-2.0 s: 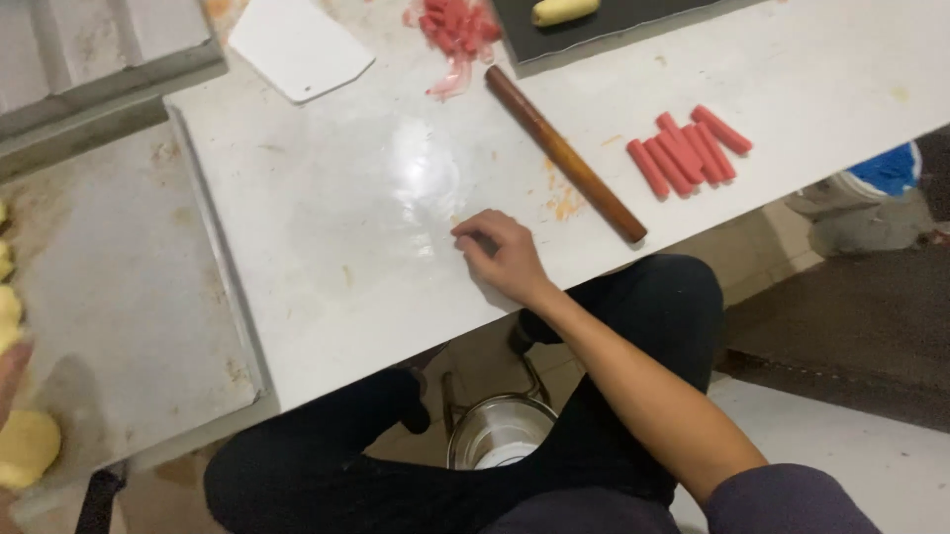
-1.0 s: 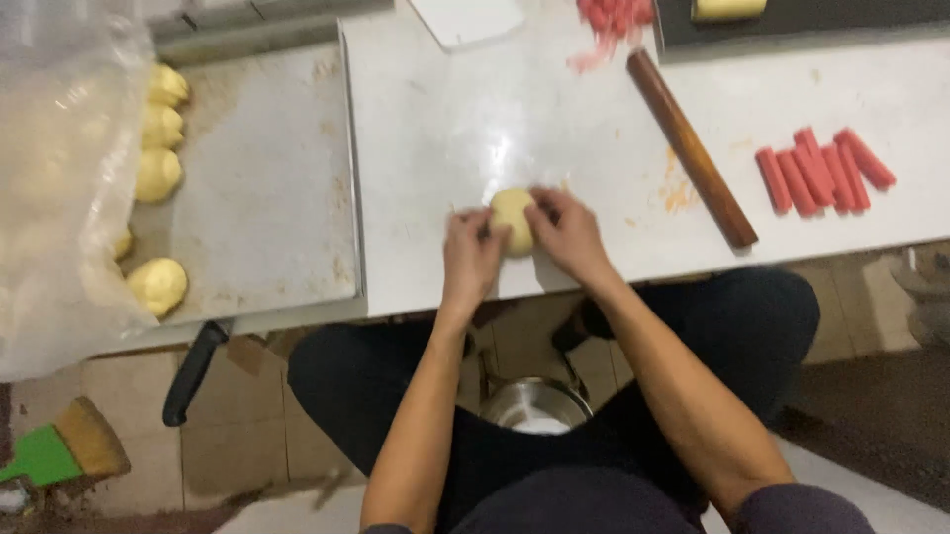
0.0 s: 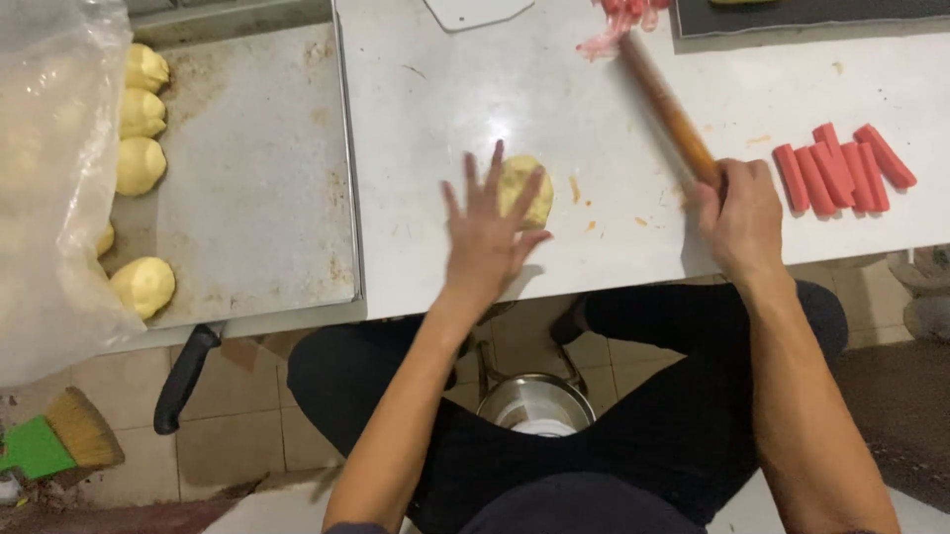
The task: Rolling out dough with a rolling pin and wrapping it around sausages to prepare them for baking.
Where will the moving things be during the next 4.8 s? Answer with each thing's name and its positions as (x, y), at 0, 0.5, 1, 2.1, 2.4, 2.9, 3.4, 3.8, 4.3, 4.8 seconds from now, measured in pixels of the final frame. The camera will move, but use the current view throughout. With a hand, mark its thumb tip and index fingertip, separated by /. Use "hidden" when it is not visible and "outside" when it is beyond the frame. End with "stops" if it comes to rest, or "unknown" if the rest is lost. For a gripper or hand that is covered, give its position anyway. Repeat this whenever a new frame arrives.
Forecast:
wooden rolling pin: (678, 125) (526, 172) (514, 121) (511, 80) (521, 144) (529, 206) (543, 258) (575, 227) (690, 150) (690, 150)
yellow dough piece: (524, 191) (517, 177) (511, 157) (512, 145) (511, 137) (513, 151) (521, 172) (521, 175) (521, 175) (514, 172)
left hand: (553, 232)/(539, 168) (485, 182)/(469, 139) (477, 102)/(441, 67) (478, 90)/(456, 72) (490, 126)/(469, 94) (506, 219)/(474, 175) (510, 306)/(490, 256) (539, 247)/(517, 203) (485, 132)/(470, 113) (498, 121)/(489, 110)
right hand: (705, 184)/(715, 174) (564, 168)/(558, 128) (539, 106)/(544, 67) (549, 78)/(552, 48) (557, 128)/(566, 112) (549, 223)/(559, 172) (574, 269)/(573, 237) (627, 249)/(626, 227) (609, 210)/(608, 186) (528, 105)/(533, 100)

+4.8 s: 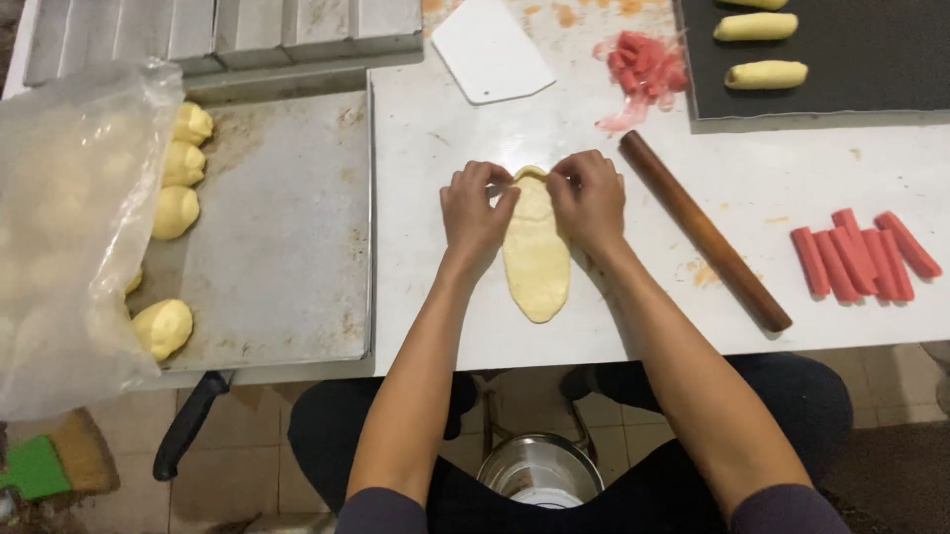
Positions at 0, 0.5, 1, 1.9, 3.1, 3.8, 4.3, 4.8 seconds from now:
yellow dough piece: (534, 245) (540, 280) (563, 227) (529, 295) (544, 290) (759, 338) outside outside
left hand: (520, 194)/(512, 182) (529, 224)/(524, 215) (532, 218)/(524, 209) (546, 376)/(532, 353) (530, 347)/(529, 352) (696, 300)/(702, 277) outside (943, 346)/outside
right hand: (550, 179)/(555, 175) (571, 225)/(567, 214) (594, 202)/(596, 196) (562, 373)/(564, 346) (572, 340)/(568, 339) (807, 341)/(782, 305) outside outside

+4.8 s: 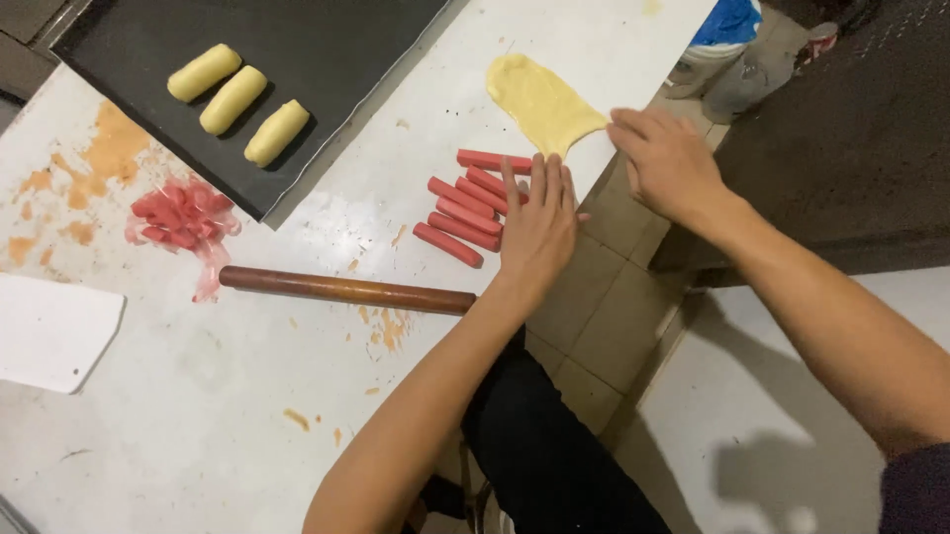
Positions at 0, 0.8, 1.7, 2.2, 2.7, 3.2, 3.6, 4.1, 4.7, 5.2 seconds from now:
wooden rolling pin: (350, 291) (350, 291) (350, 291) (350, 291) (350, 291) (350, 291) (350, 291) (350, 291) (317, 385) (280, 411)
yellow dough piece: outside outside outside outside outside outside (240, 513) (256, 501) (250, 511) (233, 480)
left hand: (587, 213)/(564, 173) (584, 209)/(589, 180) (542, 256)/(545, 235) outside outside outside/(192, 525) (245, 519)/(212, 505) (245, 523)/(226, 496) (267, 515)/(180, 489) (200, 477)/(146, 462)
right hand: (636, 151)/(609, 133) (635, 166)/(600, 131) (617, 186)/(581, 155) unknown

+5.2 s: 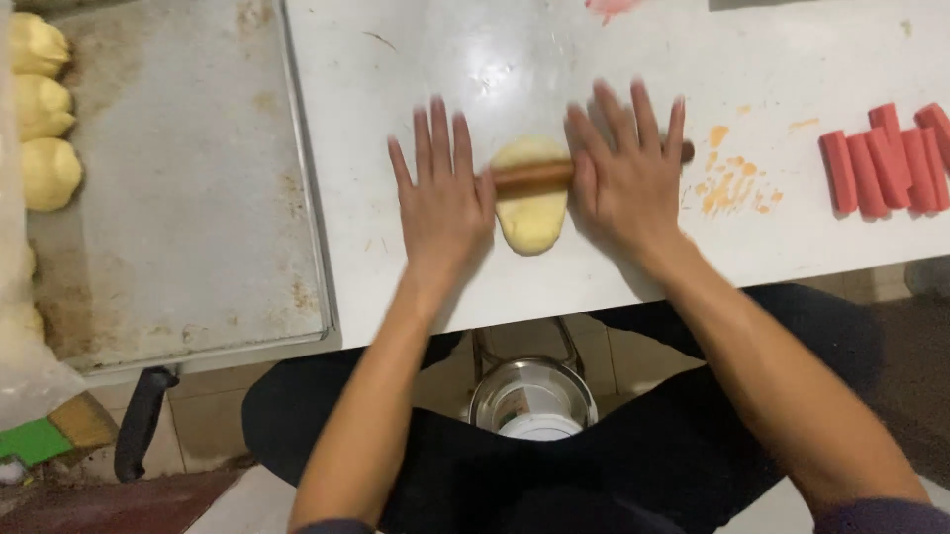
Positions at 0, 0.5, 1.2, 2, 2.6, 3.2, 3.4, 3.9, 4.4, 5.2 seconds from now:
wooden rolling pin: (552, 175) (539, 126) (534, 85) (544, 149) (555, 274) (557, 289) (545, 209) (549, 307) (655, 124) (675, 136)
yellow dough piece: (530, 194) (530, 184) (530, 167) (528, 165) (538, 213) (533, 208) (532, 210) (527, 205) (527, 188) (532, 206)
left hand: (490, 166)/(458, 110) (492, 104)/(456, 56) (501, 89)/(462, 56) (496, 92)/(471, 51) (512, 291)/(477, 239) (495, 308)/(482, 269) (496, 163)/(459, 118) (498, 342)/(461, 288) (616, 248)/(577, 180) (511, 131)/(499, 106)
right hand: (576, 152)/(570, 99) (567, 99)/(575, 49) (555, 86)/(566, 39) (584, 95)/(594, 69) (576, 305)/(597, 240) (603, 294)/(597, 256) (586, 159)/(600, 106) (584, 316)/(595, 276) (687, 191)/(712, 153) (608, 205)/(610, 181)

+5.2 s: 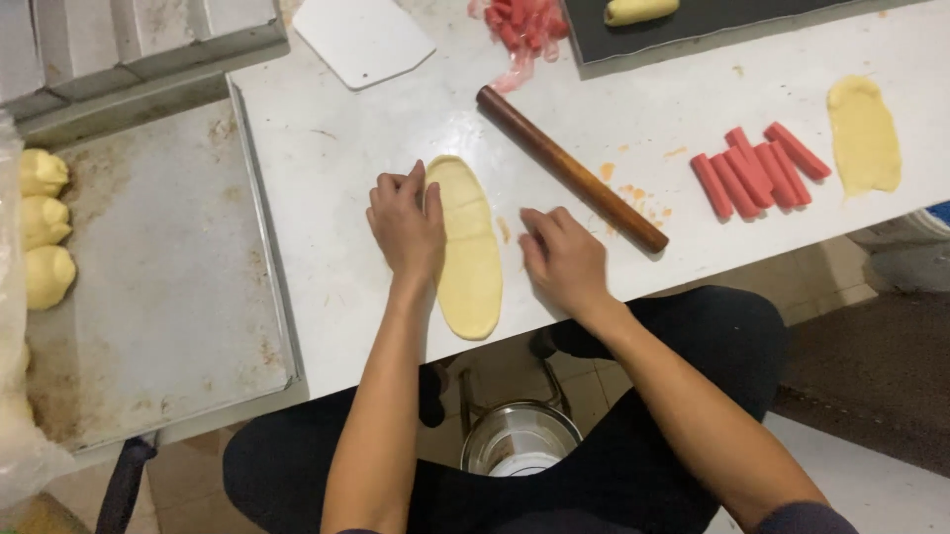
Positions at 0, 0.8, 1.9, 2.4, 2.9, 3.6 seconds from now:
yellow dough piece: (463, 246) (485, 268) outside outside outside outside
left hand: (436, 188)/(424, 170) (444, 208)/(440, 204) outside (922, 191)/(939, 164) (915, 229)/(942, 199) (909, 214)/(932, 207)
right hand: (522, 235)/(521, 216) (492, 189)/(489, 195) outside outside outside outside

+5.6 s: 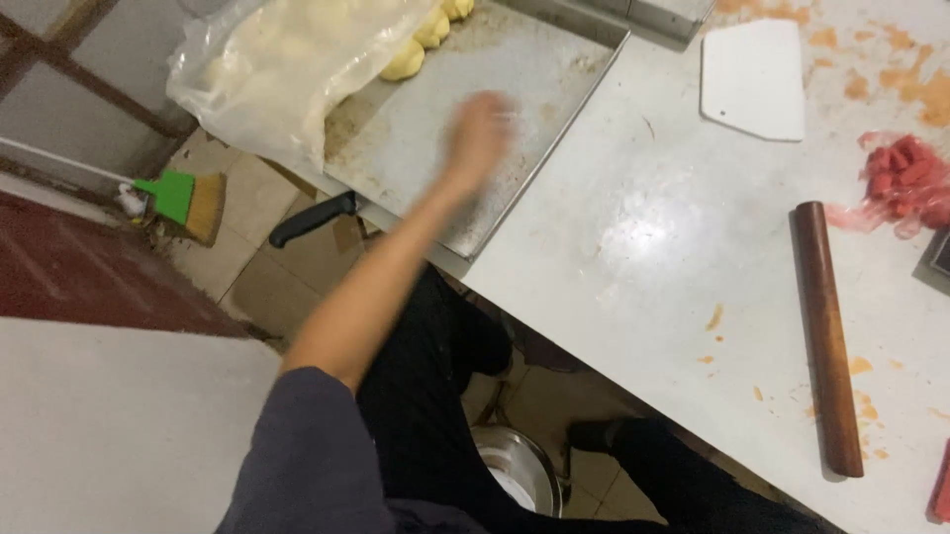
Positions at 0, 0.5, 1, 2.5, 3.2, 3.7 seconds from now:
wooden rolling pin: (827, 340) (827, 340) (827, 340) (801, 309) (688, 243) (709, 216)
yellow dough piece: (402, 59) (396, 42) (510, 166) (663, 285) (665, 266) (676, 260)
left hand: (516, 127)/(516, 109) (406, 59)/(396, 33) (534, 201)/(516, 117) (667, 346)/(694, 279) (681, 198)/(693, 155) (683, 191)/(682, 153)

